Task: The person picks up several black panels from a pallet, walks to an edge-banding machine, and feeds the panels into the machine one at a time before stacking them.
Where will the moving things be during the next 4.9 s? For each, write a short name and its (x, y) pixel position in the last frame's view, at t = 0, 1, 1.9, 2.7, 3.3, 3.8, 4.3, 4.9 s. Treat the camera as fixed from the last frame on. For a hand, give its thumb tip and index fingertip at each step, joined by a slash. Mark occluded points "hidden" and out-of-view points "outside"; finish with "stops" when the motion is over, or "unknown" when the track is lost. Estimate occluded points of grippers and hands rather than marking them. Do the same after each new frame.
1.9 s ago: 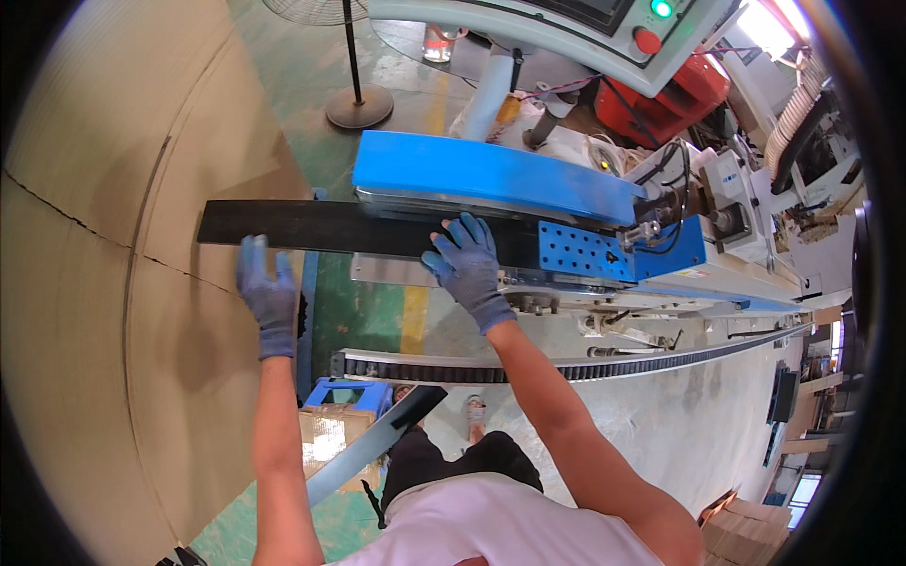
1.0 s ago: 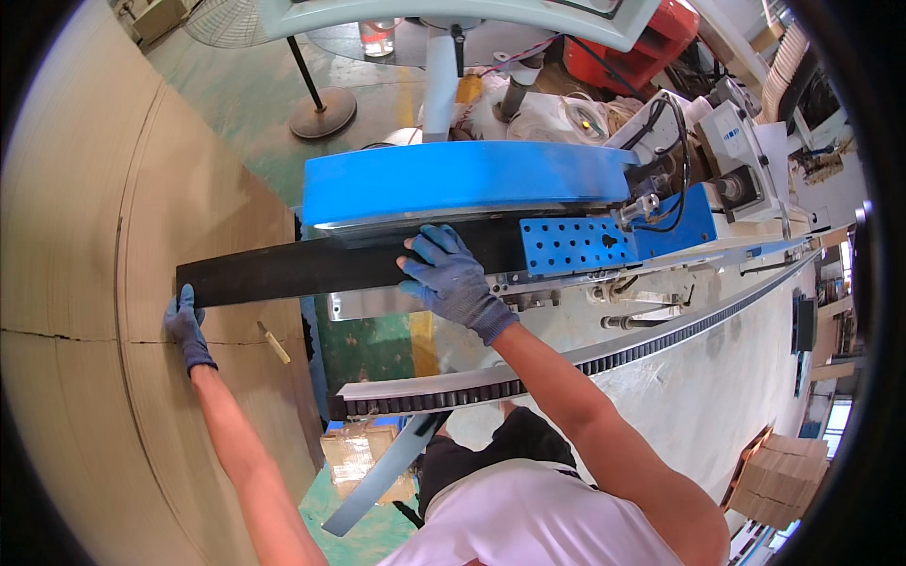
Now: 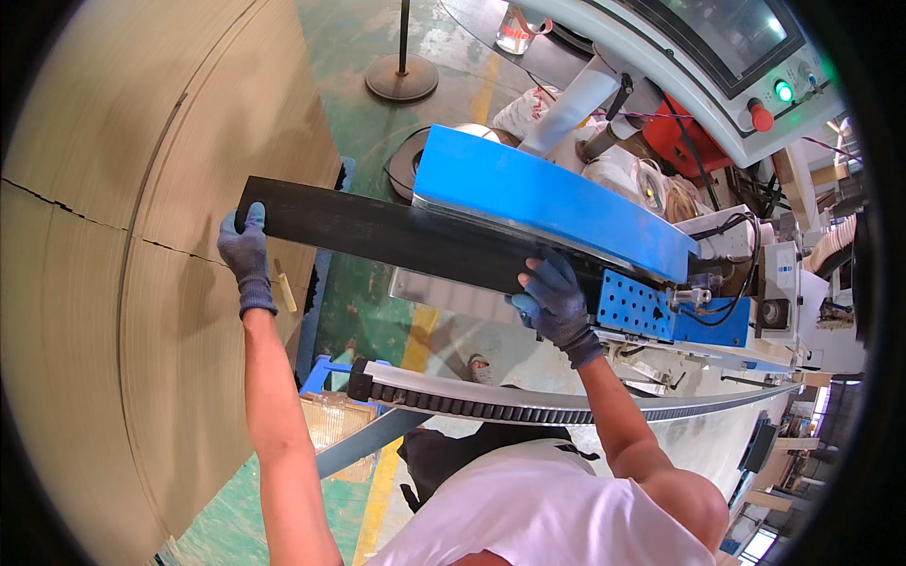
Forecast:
long black panel: (456, 250) (537, 278) (542, 277) hidden hidden hidden hidden hidden
long black panel: (361, 444) (361, 444) (361, 444) (359, 446) (378, 454) (380, 463) outside (518, 501)
left hand: (256, 202)/(247, 208) (327, 211)/(316, 223) (528, 254)/(471, 225) (358, 461)/(325, 444) (349, 475)/(358, 467) (340, 468)/(347, 468) (278, 558)/outside (380, 555)/(364, 525)
right hand: (518, 302)/(525, 278) (578, 328)/(579, 315) (545, 296)/(535, 296) (469, 435)/(474, 416) (471, 412)/(468, 407) (476, 428)/(470, 419) (418, 502)/(403, 484) (491, 497)/(472, 488)

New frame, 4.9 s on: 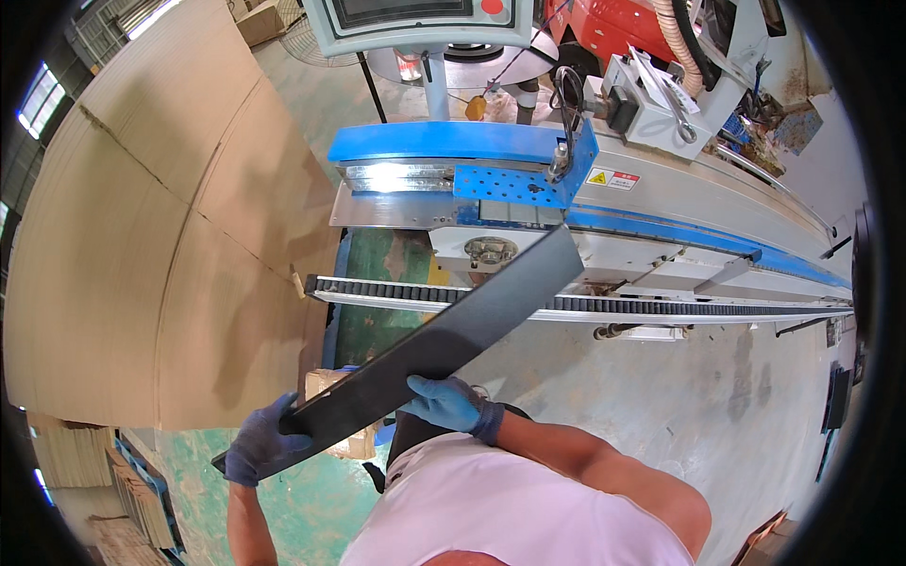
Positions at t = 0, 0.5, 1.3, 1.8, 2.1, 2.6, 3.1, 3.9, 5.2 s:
long black panel: (418, 361) (366, 304) (370, 217) (370, 208) (376, 211) (386, 216) (424, 217) (452, 216) hidden
left hand: (308, 438)/(298, 400) (263, 323)/(266, 304) (297, 230)/(302, 208) (256, 221)/(250, 207) (264, 208)/(248, 198) (271, 214)/(253, 200) (319, 215)/(295, 196) (447, 216)/(409, 193) (758, 305)/(788, 300)
right hand: (410, 379)/(394, 370) (393, 300)/(381, 283) (381, 231)/(385, 210) (397, 225)/(390, 210) (400, 224)/(393, 210) (404, 226)/(397, 211) (471, 234)/(462, 219) (440, 237)/(436, 236) (635, 420)/(639, 414)

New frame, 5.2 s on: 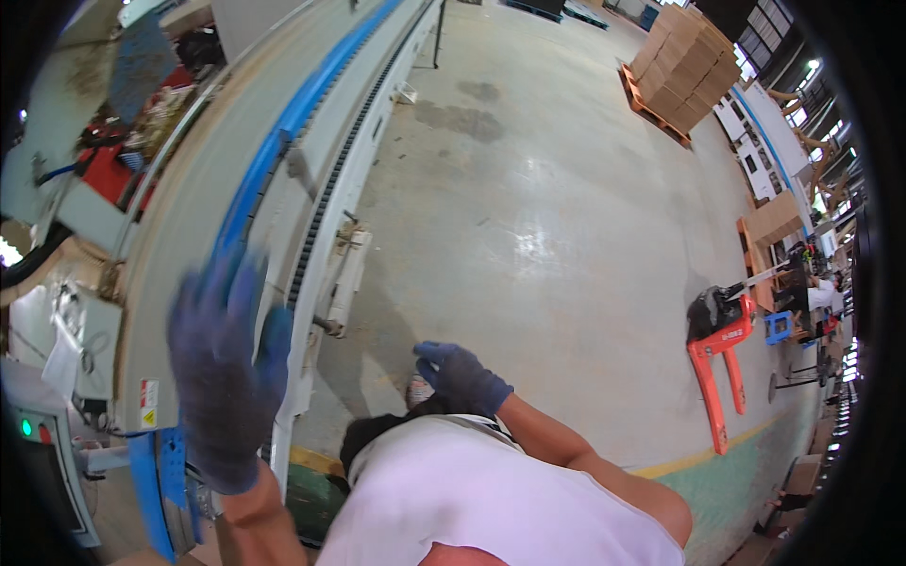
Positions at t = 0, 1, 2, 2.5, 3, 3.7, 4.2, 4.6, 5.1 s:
left hand: (269, 290)/(271, 215) outside (478, 7)/(474, 8) outside outside outside outside stops
right hand: (425, 352)/(420, 341) (534, 187)/(534, 192) (533, 66)/(532, 72) outside outside outside outside outside outside

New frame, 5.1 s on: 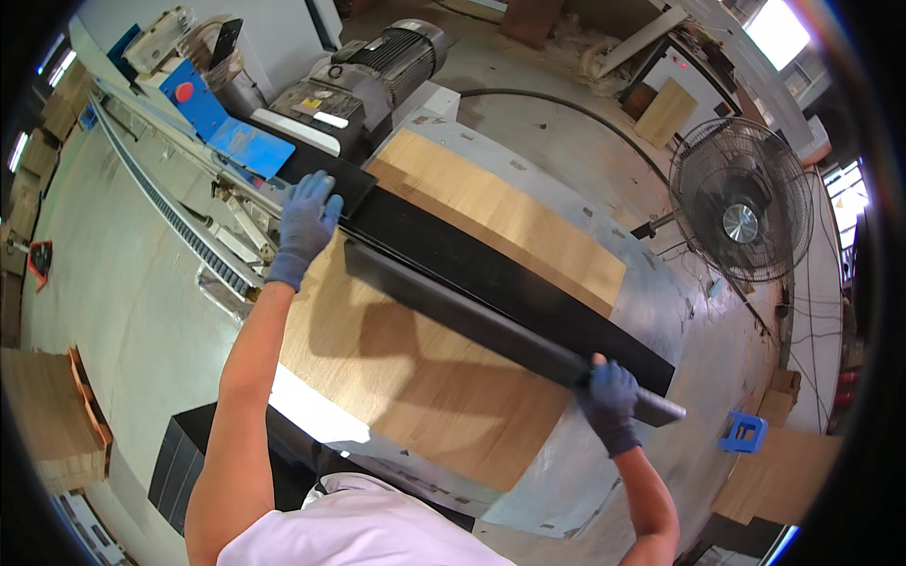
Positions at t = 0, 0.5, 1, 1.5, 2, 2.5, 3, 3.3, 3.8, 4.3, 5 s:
long black panel: (503, 333) (536, 408) (514, 409) (514, 409) (495, 398) (515, 409) (488, 436) (450, 467) (438, 475) (435, 488) (461, 427)
long black panel: (311, 167) (351, 191) (422, 229) (452, 245) (496, 274) (494, 281) (473, 338) (444, 401) (456, 419) (456, 419) hidden
left hand: (337, 201)/(329, 179) (450, 269)/(441, 236) (576, 362)/(579, 335) (482, 362)/(486, 339) (374, 287)/(367, 269) (401, 336)/(376, 311) (437, 415)/(439, 388) (400, 452)/(402, 421) (380, 469)/(401, 434) (368, 510)/(399, 473) (330, 391)/(358, 350)
right hand: (579, 390)/(599, 356) (597, 452)/(602, 446) (605, 390)/(610, 376) (527, 321)/(532, 276) (567, 350)/(580, 294) (538, 301)/(543, 272) (513, 373)/(521, 341) (483, 440)/(498, 400) (481, 518)/(490, 499) (483, 532)/(505, 508) (461, 473)/(488, 440)

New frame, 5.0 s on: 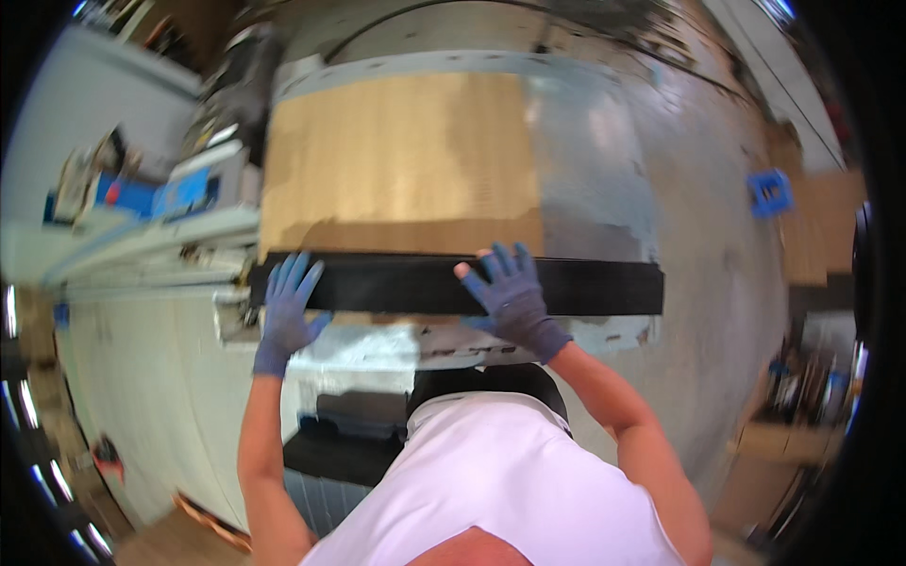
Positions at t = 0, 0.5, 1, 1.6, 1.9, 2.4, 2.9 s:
long black panel: (453, 286) (496, 292) stops
long black panel: hidden (633, 236) (633, 236) (631, 247) (651, 235) (706, 269) (707, 335)
left hand: (326, 316)/(319, 264) (421, 262)/(433, 234) (567, 188)/(564, 166) (560, 168)/(548, 144) (547, 167)/(531, 145) (686, 279)/(692, 253) (724, 348)/(728, 327)
right hand: (470, 319)/(464, 270) (652, 299)/(668, 281) (640, 320)/(642, 323) (601, 297)/(624, 293) (623, 279)/(615, 279) (706, 273)/(684, 273) (736, 340)/(716, 336)

